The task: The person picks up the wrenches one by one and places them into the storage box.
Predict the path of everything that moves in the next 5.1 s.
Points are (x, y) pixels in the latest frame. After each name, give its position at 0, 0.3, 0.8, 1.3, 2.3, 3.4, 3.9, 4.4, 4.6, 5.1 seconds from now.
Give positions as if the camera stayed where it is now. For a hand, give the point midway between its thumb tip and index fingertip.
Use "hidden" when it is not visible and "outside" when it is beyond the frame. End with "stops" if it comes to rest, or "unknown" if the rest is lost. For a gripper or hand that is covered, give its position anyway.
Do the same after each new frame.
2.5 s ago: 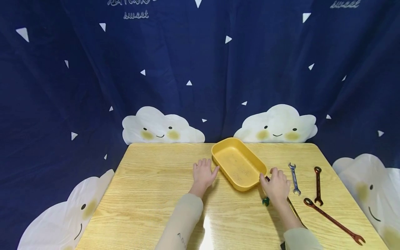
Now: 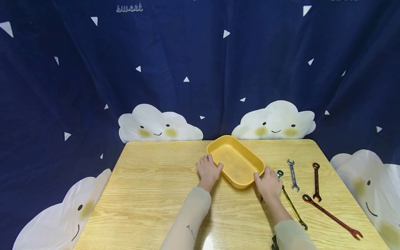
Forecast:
yellow plastic storage box: (235, 162) (234, 162) (232, 164) (229, 166) (226, 171) stops
left hand: (217, 160) (215, 162) (214, 165) (212, 169) (210, 178) (202, 171) (198, 159) (204, 155) stops
right hand: (262, 173) (261, 173) (259, 173) (259, 171) (256, 174) (258, 176) (257, 181) stops

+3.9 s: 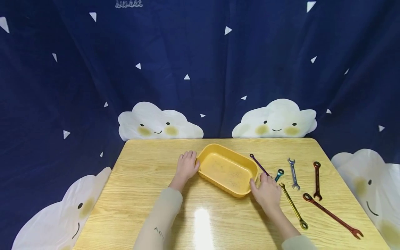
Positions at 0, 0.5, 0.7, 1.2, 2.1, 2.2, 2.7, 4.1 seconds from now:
yellow plastic storage box: (227, 170) (227, 170) (227, 170) (226, 170) (225, 171) (225, 171) (223, 172) (220, 176)
left hand: (199, 158) (204, 154) (204, 153) (203, 154) (201, 155) (201, 156) (198, 159) (191, 169)
right hand: (257, 180) (255, 180) (255, 180) (255, 180) (254, 180) (254, 179) (253, 178) (249, 174)

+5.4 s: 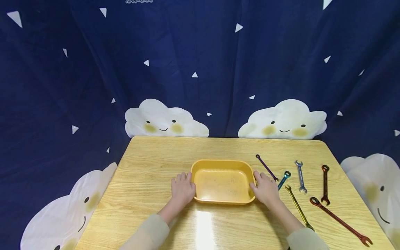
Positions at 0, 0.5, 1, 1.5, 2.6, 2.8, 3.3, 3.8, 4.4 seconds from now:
yellow plastic storage box: (223, 182) (223, 185) (223, 187) (223, 189) stops
left hand: (193, 179) (192, 182) (192, 185) (192, 187) stops
right hand: (253, 179) (254, 182) (254, 184) (254, 186) (255, 189) (255, 189) (255, 188) (256, 183) (260, 170)

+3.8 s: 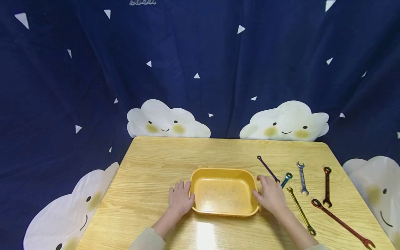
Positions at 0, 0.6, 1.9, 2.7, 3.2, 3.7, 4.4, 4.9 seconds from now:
right hand: (257, 184) (262, 172) (264, 161) (265, 160) (265, 162) stops

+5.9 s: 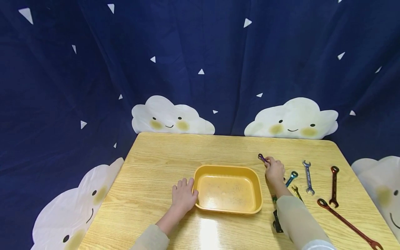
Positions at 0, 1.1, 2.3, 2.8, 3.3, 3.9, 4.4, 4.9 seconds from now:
small purple wrench: (270, 165) (267, 157) (255, 155) (249, 159) (243, 163) (236, 170) (233, 174) (232, 179)
right hand: (267, 160) (263, 153) (250, 152) (244, 156) (238, 161) (231, 168) (229, 173) (226, 177)

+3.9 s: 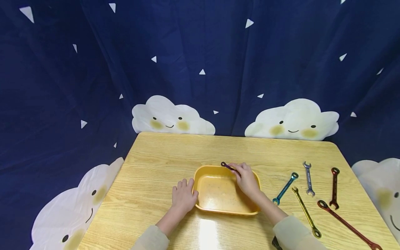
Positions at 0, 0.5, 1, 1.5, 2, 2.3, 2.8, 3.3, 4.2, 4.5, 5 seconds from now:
small purple wrench: (237, 171) (234, 175) (233, 180) (231, 182) (230, 187) stops
right hand: (231, 169) (229, 173) (226, 178) (225, 181) (223, 185) (222, 186) (222, 187) (222, 187) (226, 181) (231, 176) (238, 170)

